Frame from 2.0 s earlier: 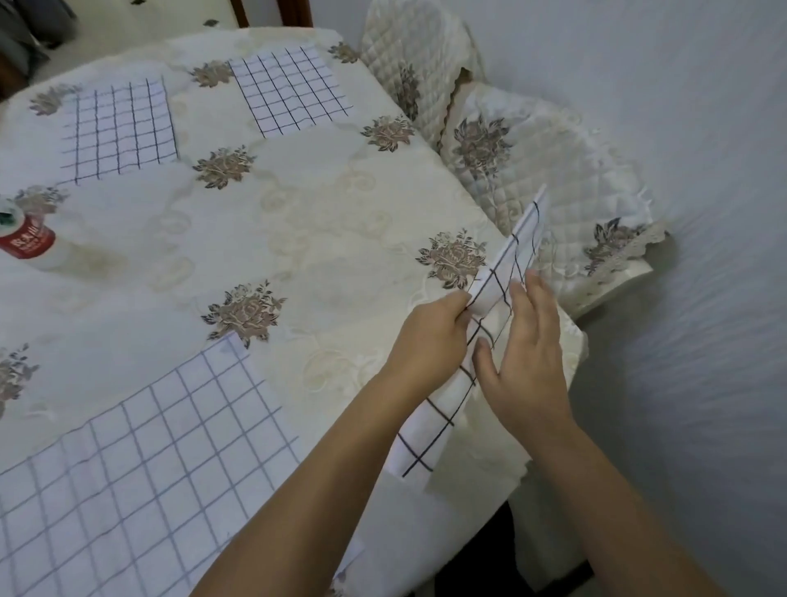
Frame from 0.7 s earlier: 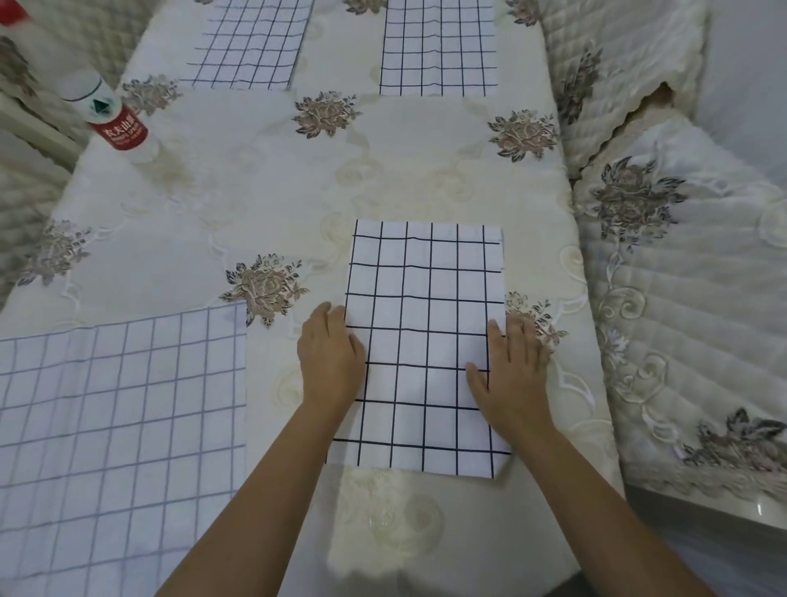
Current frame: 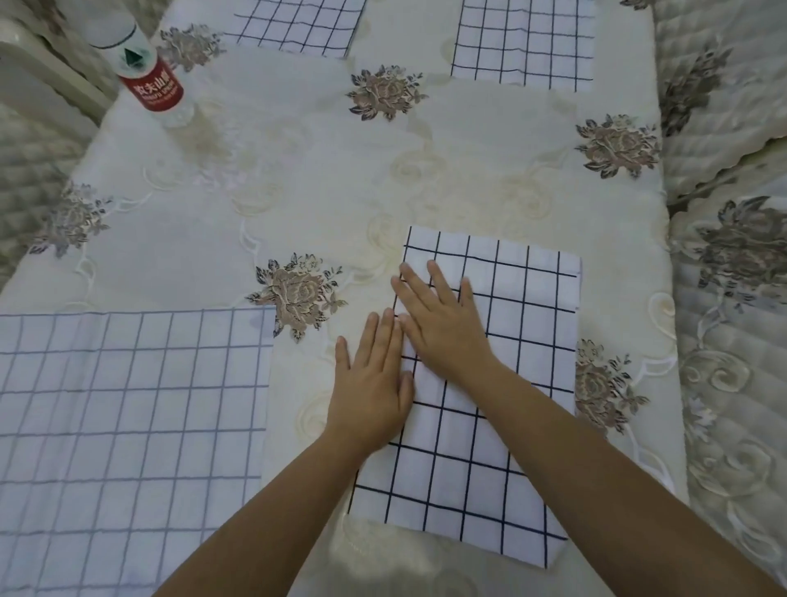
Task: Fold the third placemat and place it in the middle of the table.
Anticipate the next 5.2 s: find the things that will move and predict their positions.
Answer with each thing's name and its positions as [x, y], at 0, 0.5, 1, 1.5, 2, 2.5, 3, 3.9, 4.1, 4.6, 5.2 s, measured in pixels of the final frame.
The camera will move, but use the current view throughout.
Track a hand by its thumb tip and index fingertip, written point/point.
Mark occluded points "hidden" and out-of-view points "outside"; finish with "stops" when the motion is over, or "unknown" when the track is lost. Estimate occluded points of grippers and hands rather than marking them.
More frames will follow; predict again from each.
white placemat with black grid: [475, 382] [475, 382] [475, 382] [475, 382] [475, 382] [475, 382] [475, 382] [477, 378] [477, 379] [480, 365] [481, 365]
left hand: [405, 369]/[393, 324] [408, 374]/[393, 326] [412, 372]/[394, 323] [411, 372]/[393, 323] [408, 367]/[394, 320] [409, 368]/[394, 319] [406, 369]/[395, 317] [371, 456]/[368, 393] [376, 455]/[368, 391] [385, 448]/[376, 382] [419, 453]/[418, 401]
right hand: [402, 316]/[401, 285] [417, 240]/[426, 207] [392, 285]/[393, 245] [569, 262]/[583, 228] [391, 311]/[400, 267] [564, 302]/[587, 268] [481, 357]/[497, 314] [565, 495]/[573, 489] [560, 503]/[563, 503] [578, 490]/[578, 495] [427, 465]/[428, 423]

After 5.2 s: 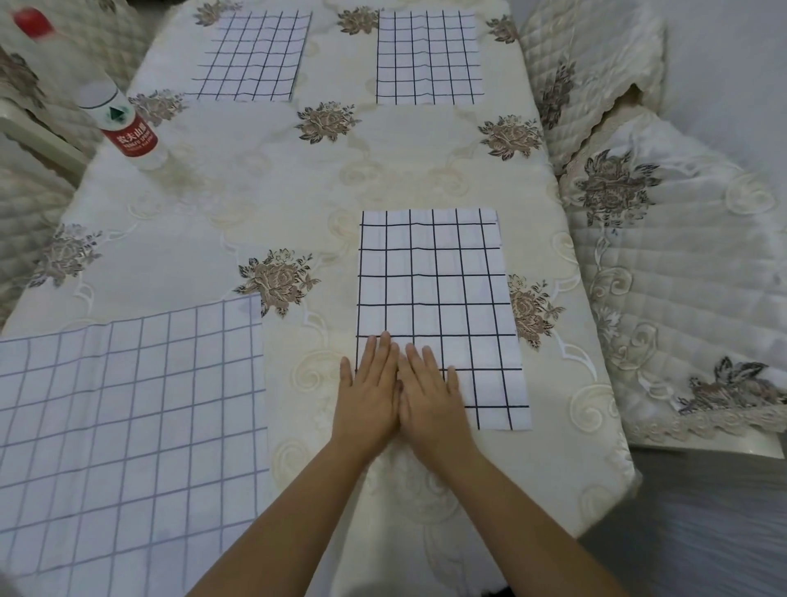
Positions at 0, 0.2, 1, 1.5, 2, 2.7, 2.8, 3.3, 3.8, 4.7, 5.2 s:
left hand: [397, 381]/[390, 346] [389, 380]/[378, 341] [404, 331]/[393, 301] [384, 287]/[374, 262] [385, 248]/[365, 215] [391, 238]/[370, 207] [391, 239]/[371, 207] [396, 228]/[388, 200] [363, 253]/[350, 227] [364, 377]/[349, 334] [369, 379]/[351, 335]
right hand: [404, 387]/[401, 360] [427, 393]/[429, 356] [423, 345]/[422, 317] [482, 283]/[494, 259] [458, 247]/[467, 221] [449, 227]/[464, 197] [417, 231]/[429, 197] [404, 230]/[412, 205] [507, 240]/[523, 219] [498, 382]/[512, 350] [505, 387]/[516, 359]

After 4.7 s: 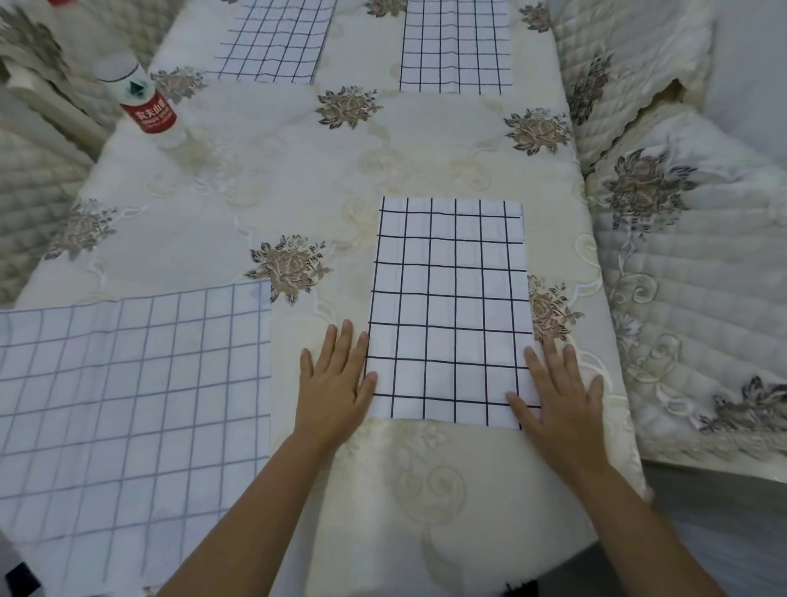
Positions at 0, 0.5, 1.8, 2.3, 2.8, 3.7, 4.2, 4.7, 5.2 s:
white placemat with black grid: [117, 425] [117, 425] [117, 425] [151, 409] [256, 366] [257, 380] [277, 359] [263, 354] [263, 354]
left hand: [370, 370]/[357, 326] [375, 373]/[360, 326] [266, 588]/[237, 518] [56, 521]/[85, 514] [81, 441]/[100, 440] [106, 393]/[117, 406] [120, 350]/[137, 352] [274, 446]/[280, 404] [261, 419]/[264, 386]
right hand: [508, 385]/[524, 353] [515, 390]/[528, 362] [303, 485]/[237, 457] [278, 382]/[264, 383] [371, 369]/[378, 362] [288, 322]/[286, 287] [308, 413]/[321, 368] [318, 394]/[335, 358] [287, 401]/[302, 361]

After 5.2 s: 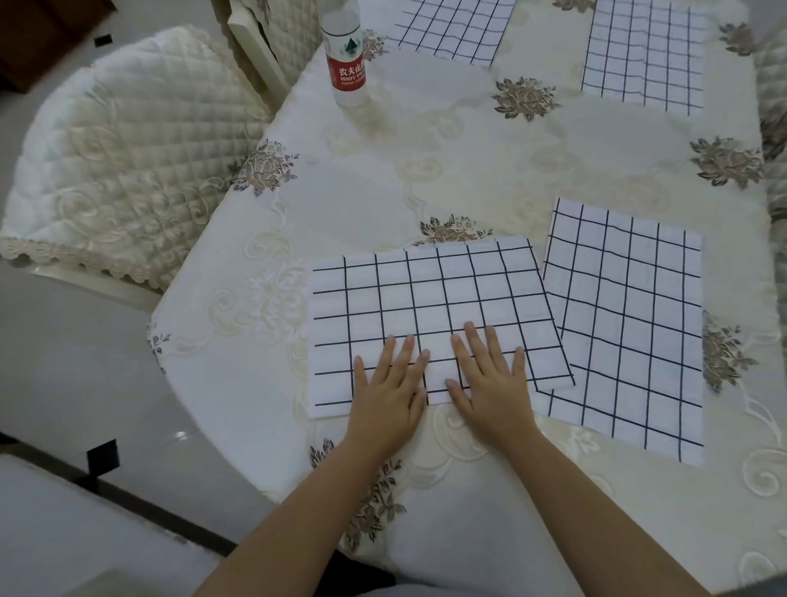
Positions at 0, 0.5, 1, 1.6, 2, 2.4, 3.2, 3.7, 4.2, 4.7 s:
white placemat with black grid: [435, 322] [435, 322] [429, 318] [352, 280] [372, 291] [362, 289] [361, 256] [364, 246] [364, 244] [348, 231]
left hand: [423, 384]/[420, 353] [428, 426]/[422, 388] [372, 436]/[400, 401] [322, 264]/[310, 195] [342, 285]/[321, 246] [319, 285]/[311, 251] [313, 224]/[318, 195] [325, 267]/[340, 241] [313, 313]/[328, 293] [315, 308]/[346, 277]
right hand: [448, 373]/[457, 339] [476, 388]/[491, 344] [469, 411]/[461, 361] [374, 261]/[349, 256] [437, 289]/[428, 296] [417, 316]/[408, 320] [415, 299]/[415, 311] [406, 299]/[402, 311] [409, 287]/[410, 298] [391, 265]/[390, 259]

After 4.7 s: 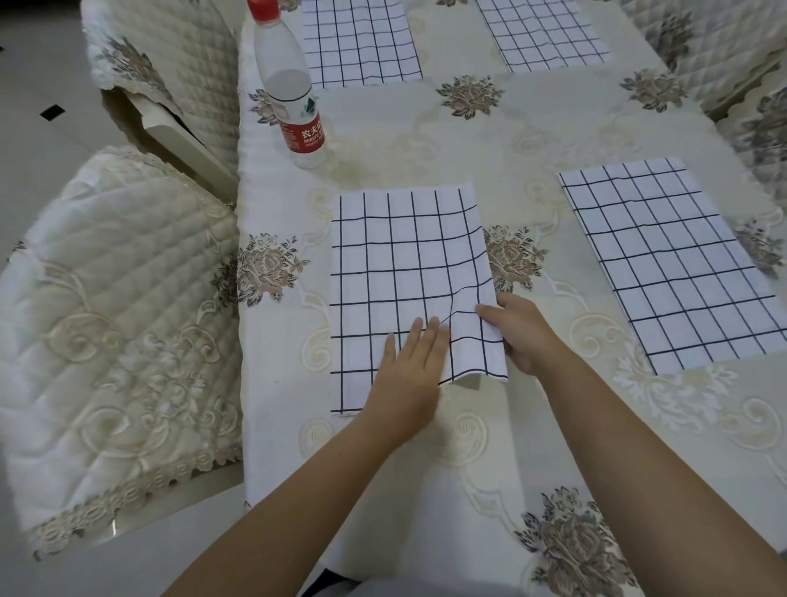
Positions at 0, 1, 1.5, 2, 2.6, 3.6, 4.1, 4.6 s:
left hand: [425, 387]/[433, 340] [417, 397]/[440, 349] [410, 315]/[409, 294] [395, 233]/[380, 203] [354, 245]/[346, 212] [410, 365]/[396, 334] [374, 404]/[337, 347] [374, 405]/[341, 350]
right hand: [477, 306]/[470, 300] [489, 311]/[501, 329] [417, 294]/[415, 286] [401, 228]/[405, 203] [467, 232]/[467, 209] [450, 348]/[455, 313] [503, 390]/[508, 347] [506, 389]/[508, 349]

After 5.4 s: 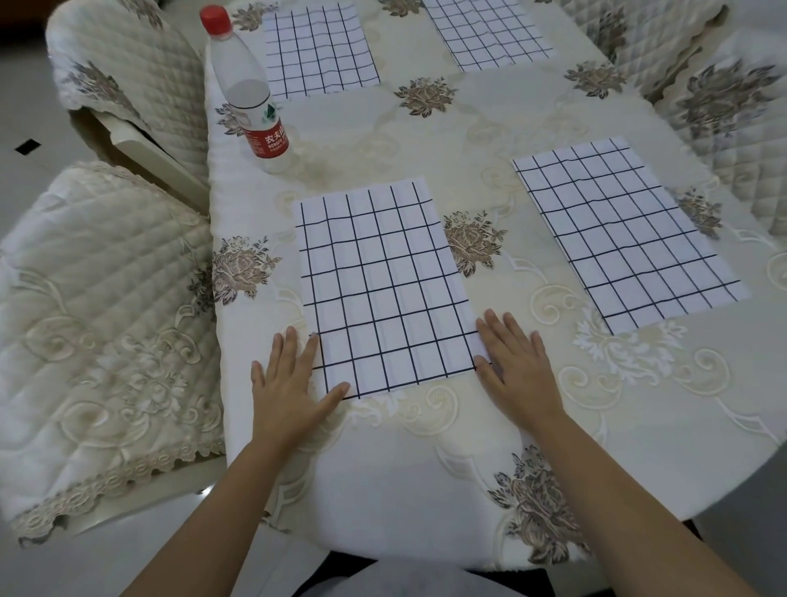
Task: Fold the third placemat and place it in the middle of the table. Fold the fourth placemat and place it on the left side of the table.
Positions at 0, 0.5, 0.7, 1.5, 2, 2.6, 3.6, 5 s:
left hand: [348, 382]/[313, 331] [548, 366]/[533, 328] [616, 360]/[585, 326] [614, 336]/[589, 313] [555, 328]/[546, 301] [48, 571]/[46, 550] outside outside
right hand: [480, 356]/[478, 316] [611, 329]/[614, 295] [683, 322]/[693, 290] [721, 311]/[718, 297] [653, 312]/[641, 297] [151, 458]/[93, 489] outside outside

